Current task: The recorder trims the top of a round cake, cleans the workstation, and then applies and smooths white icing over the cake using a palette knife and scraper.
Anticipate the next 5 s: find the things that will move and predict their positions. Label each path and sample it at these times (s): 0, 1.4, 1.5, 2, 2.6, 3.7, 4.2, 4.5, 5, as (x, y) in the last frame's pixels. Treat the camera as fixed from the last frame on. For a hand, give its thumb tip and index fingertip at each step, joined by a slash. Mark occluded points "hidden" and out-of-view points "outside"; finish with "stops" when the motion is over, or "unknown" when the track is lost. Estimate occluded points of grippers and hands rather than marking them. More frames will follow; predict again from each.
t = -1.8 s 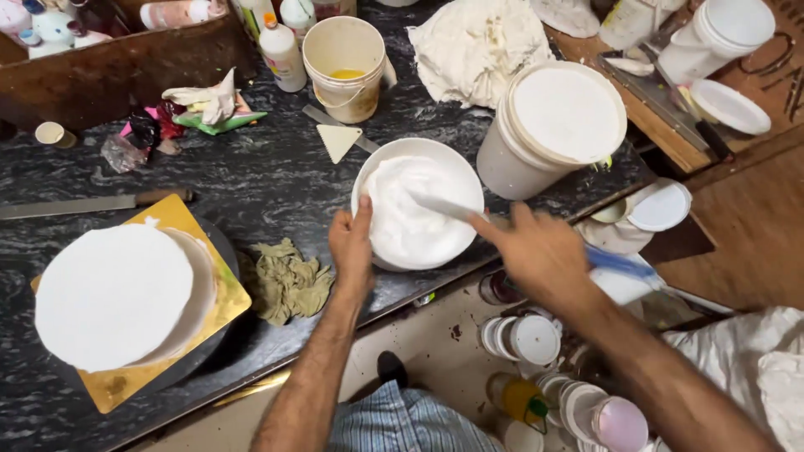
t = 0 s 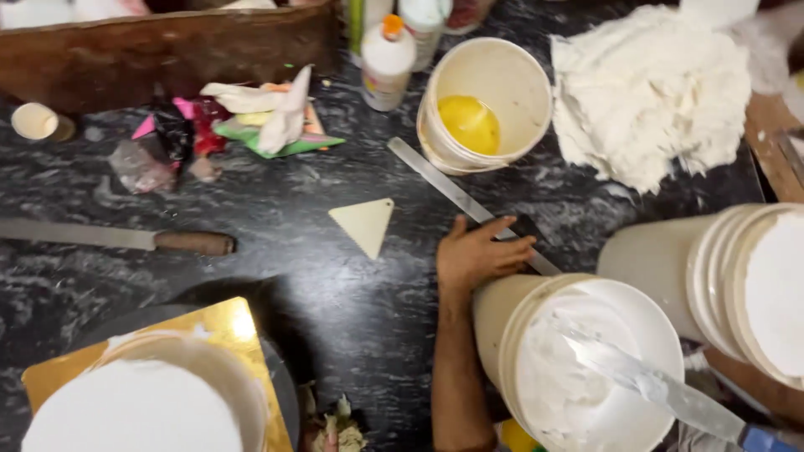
black card scraper: (518, 230) (574, 224) (562, 217) (588, 235) hidden (461, 445) (418, 451) outside outside
olive green rag: (334, 431) (443, 416) (463, 413) (501, 419) outside (379, 447) (366, 451) outside outside
white iced cake on gold board: (148, 408) (148, 408) (148, 408) (148, 408) (148, 408) (148, 408) (148, 408) (170, 378) (199, 340)
dark round turntable: (170, 402) (170, 402) (170, 402) (170, 402) (170, 402) hidden hidden hidden (190, 399)
left hand: (458, 216)/(505, 214) (425, 396)/(401, 355) (445, 388)/(417, 349) (493, 391)/(455, 355) outside (385, 437)/(352, 395) unknown
right hand: (463, 220)/(512, 217) (575, 235)/(602, 219) (548, 229)/(587, 209) (584, 244)/(586, 247) outside (501, 447)/(483, 431) unknown

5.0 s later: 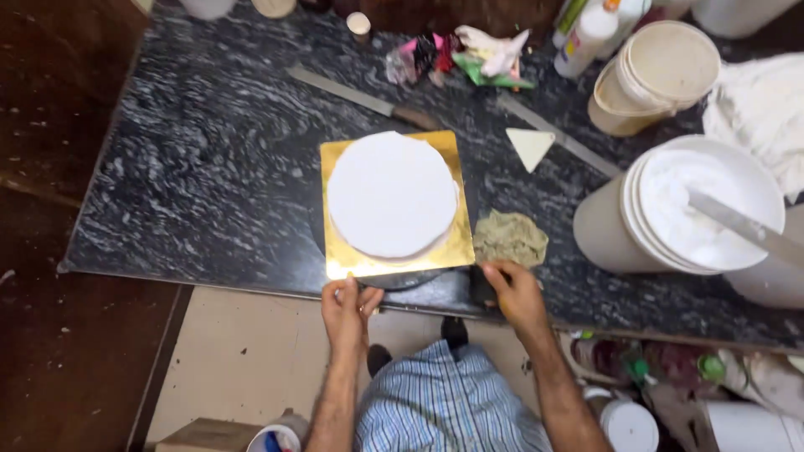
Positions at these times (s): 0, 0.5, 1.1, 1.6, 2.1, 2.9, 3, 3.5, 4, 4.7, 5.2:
black card scraper: (484, 286) (468, 283) (503, 254) (525, 246) (479, 239) (478, 231) stops
left hand: (348, 283)/(344, 282) (341, 278)/(353, 268) (376, 292)/(383, 286) (364, 319)/(351, 286) (420, 339)/(418, 301) (378, 312)/(356, 268) (380, 322)/(360, 282) (369, 320)/(348, 280) (399, 332)/(385, 284) (373, 323)/(344, 277) (375, 321)/(348, 276)
right hand: (487, 268)/(482, 266) (465, 261)/(460, 264) (506, 259)/(510, 243) (531, 258)/(530, 239) (487, 259)/(477, 241) (490, 253)/(481, 231) stops

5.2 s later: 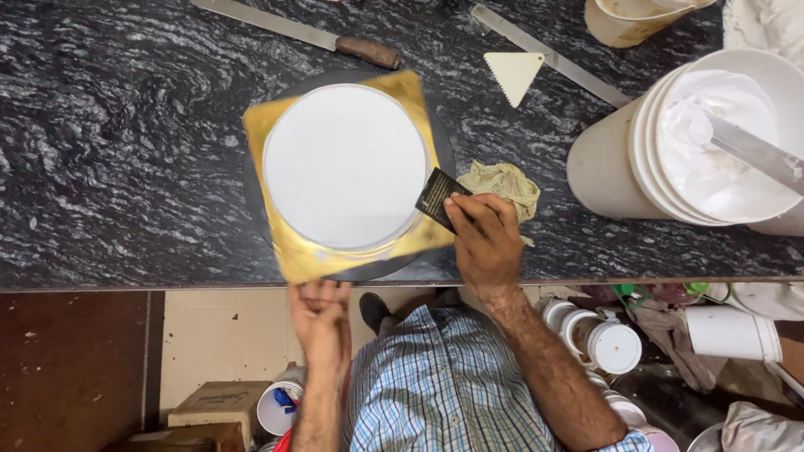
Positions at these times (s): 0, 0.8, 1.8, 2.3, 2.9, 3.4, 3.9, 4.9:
black card scraper: (445, 201) (433, 203) (427, 206) (537, 211) (696, 217) (477, 164) (460, 181) (655, 212)
left hand: (343, 310)/(305, 262) (394, 346)/(392, 281) (394, 345)/(388, 278) (369, 329)/(354, 276) (341, 282)/(326, 269) (243, 199)/(256, 186) (408, 308)/(392, 279) (332, 271)/(311, 244)
right hand: (460, 224)/(449, 199) (451, 230)/(441, 205) (447, 234)/(440, 208) (446, 253)/(435, 228) (709, 265)/(702, 221) (484, 164)/(490, 158) (467, 184)/(477, 174) (667, 240)/(688, 215)

